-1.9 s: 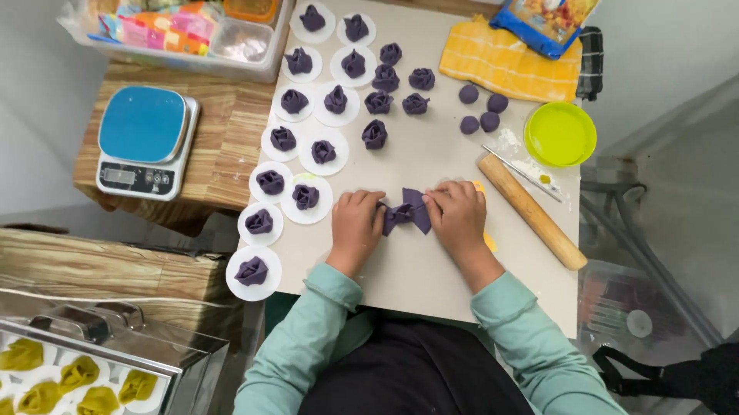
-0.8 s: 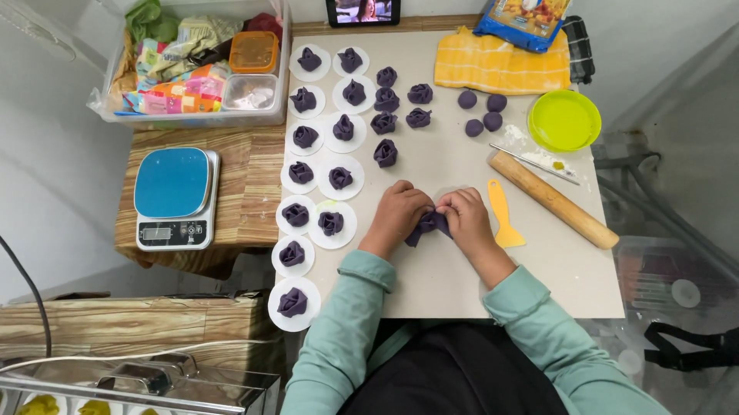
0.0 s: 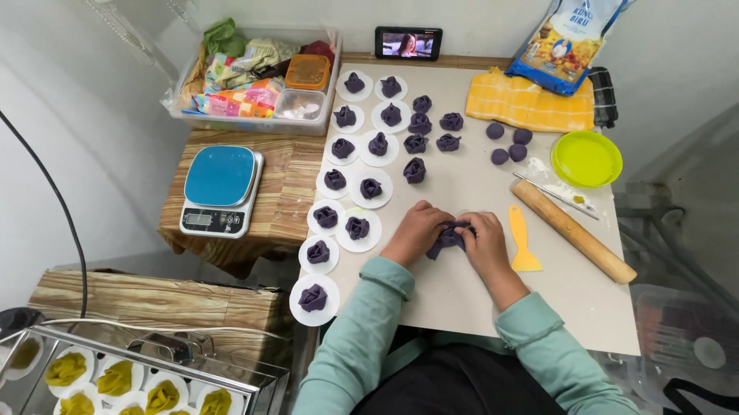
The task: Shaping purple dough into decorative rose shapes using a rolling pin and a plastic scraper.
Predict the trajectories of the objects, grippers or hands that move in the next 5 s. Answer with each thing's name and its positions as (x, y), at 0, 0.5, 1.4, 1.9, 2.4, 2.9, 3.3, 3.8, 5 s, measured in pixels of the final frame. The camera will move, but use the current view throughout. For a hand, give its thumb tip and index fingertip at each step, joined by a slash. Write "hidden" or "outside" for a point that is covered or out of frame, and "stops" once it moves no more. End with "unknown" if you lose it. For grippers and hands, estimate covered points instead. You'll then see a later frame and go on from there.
left hand: (444, 225)/(450, 221) (438, 229)/(449, 217) (437, 235)/(448, 217) (437, 237)/(445, 220) (445, 241)/(449, 237) (448, 241)/(449, 243) (447, 238)/(446, 233) (448, 239)/(448, 229) (418, 242)/(421, 229)
right hand: (456, 227)/(458, 222) (460, 231)/(460, 219) (465, 245)/(462, 229) (459, 247)/(464, 247) (459, 246)/(463, 250) (458, 241)/(457, 234) (450, 235)/(453, 227) (451, 232)/(452, 220) (431, 258)/(439, 252)

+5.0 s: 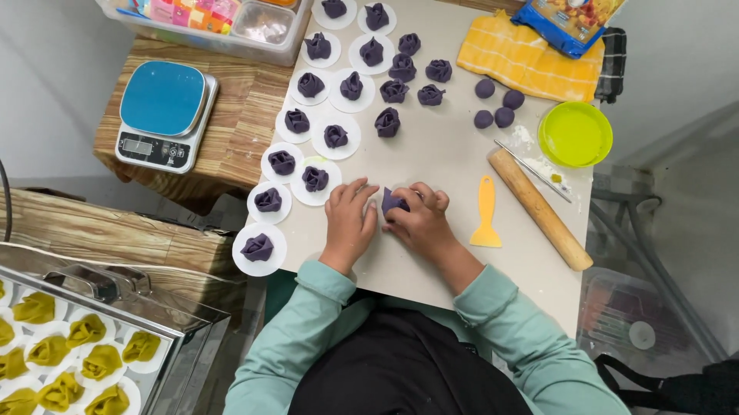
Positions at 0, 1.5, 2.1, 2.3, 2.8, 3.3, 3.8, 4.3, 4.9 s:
folded purple dough piece: (396, 204) (410, 202) stops
yellow plastic scraper: (486, 212) (481, 204) (453, 137) (382, 140) (372, 155) (391, 135) (406, 127) stops
left hand: (371, 204)/(377, 189) (388, 205)/(378, 191) (387, 215)/(376, 188) (382, 218)/(373, 184) (390, 210)/(375, 199) (395, 202)/(390, 202) (395, 200)/(389, 197) (394, 202)/(390, 198) (395, 213)/(391, 192)
right hand: (383, 222)/(392, 217) (471, 216)/(497, 194) (458, 147)/(469, 148) (391, 154)/(392, 147) (372, 180)/(388, 182) (404, 155)/(402, 130) (388, 188)/(395, 193) (388, 190)/(390, 191) (393, 181)/(389, 185)

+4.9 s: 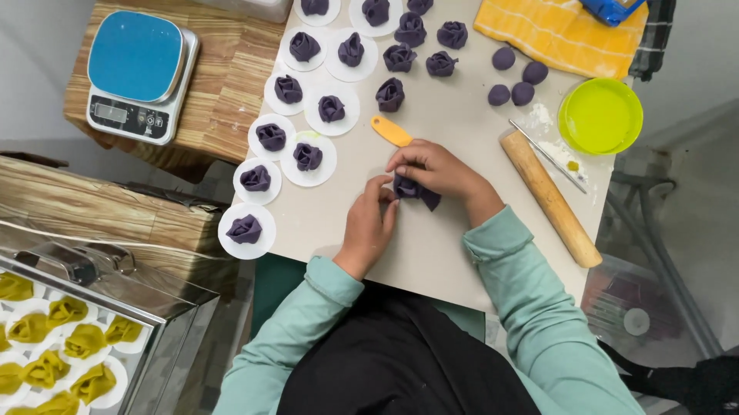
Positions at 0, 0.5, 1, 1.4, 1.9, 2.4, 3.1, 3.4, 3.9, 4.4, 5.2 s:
yellow plastic scraper: (397, 136) (397, 136) (397, 136) (397, 136) (397, 136) (408, 149) (467, 178) (474, 197) (467, 182) (474, 172) (471, 187)
left hand: (394, 203)/(390, 180) (397, 205)/(397, 182) (400, 199)/(395, 171) (404, 204)/(404, 166) (404, 205)/(414, 160) (400, 203)/(413, 165) (403, 205)/(407, 180) stops
right hand: (392, 168)/(388, 172) (408, 172)/(397, 170) (420, 175)/(404, 170) (427, 169)/(411, 161) (446, 186)/(447, 175) (417, 154)/(428, 143) (452, 172)/(465, 180) (459, 189)/(469, 200) (466, 185)/(491, 167) (429, 187)/(433, 185) (464, 185)/(494, 151)

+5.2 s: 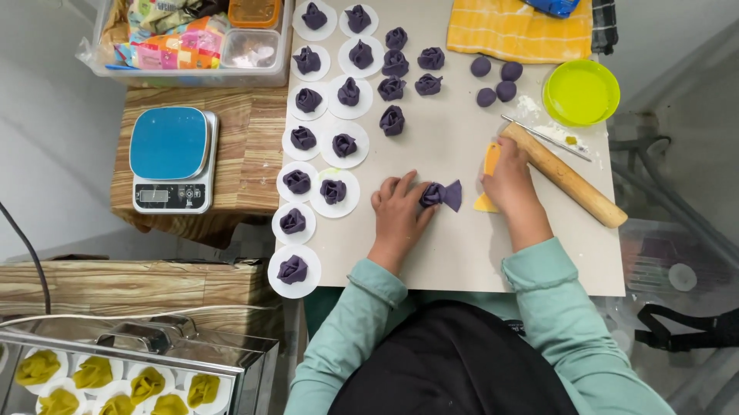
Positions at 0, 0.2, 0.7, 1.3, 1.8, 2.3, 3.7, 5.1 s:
yellow plastic scraper: (490, 176) (491, 182) (510, 161) (491, 192) (489, 203) (493, 197) (494, 160) (494, 160)
left hand: (433, 209)/(427, 186) (434, 209)/(427, 188) (434, 209)/(426, 187) (438, 211)/(426, 179) (447, 215)/(440, 180) (449, 208)/(447, 200) (446, 214)/(439, 211) (446, 207)/(441, 209)
right hand: (483, 177)/(500, 141) (486, 188)/(503, 150) (518, 155)/(527, 145) (492, 190)/(506, 185) (489, 201)/(504, 189) (498, 194)/(510, 184) (449, 203)/(456, 217) (453, 194)/(454, 211)

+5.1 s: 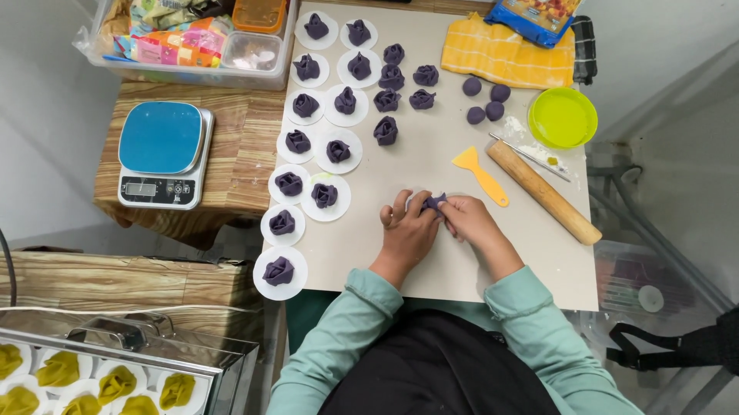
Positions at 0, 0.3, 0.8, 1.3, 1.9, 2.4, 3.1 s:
left hand: (435, 218)/(430, 220) (431, 215)/(430, 219) (430, 215)/(428, 218) (424, 215)/(423, 222) (420, 219)/(412, 198) (423, 220)/(420, 191) (423, 219)/(426, 189)
right hand: (443, 205)/(442, 222) (440, 200)/(443, 219) (443, 198)/(446, 213) (448, 197)/(446, 211) (439, 194)/(437, 192) (430, 211)/(433, 192) (428, 211)/(435, 197)

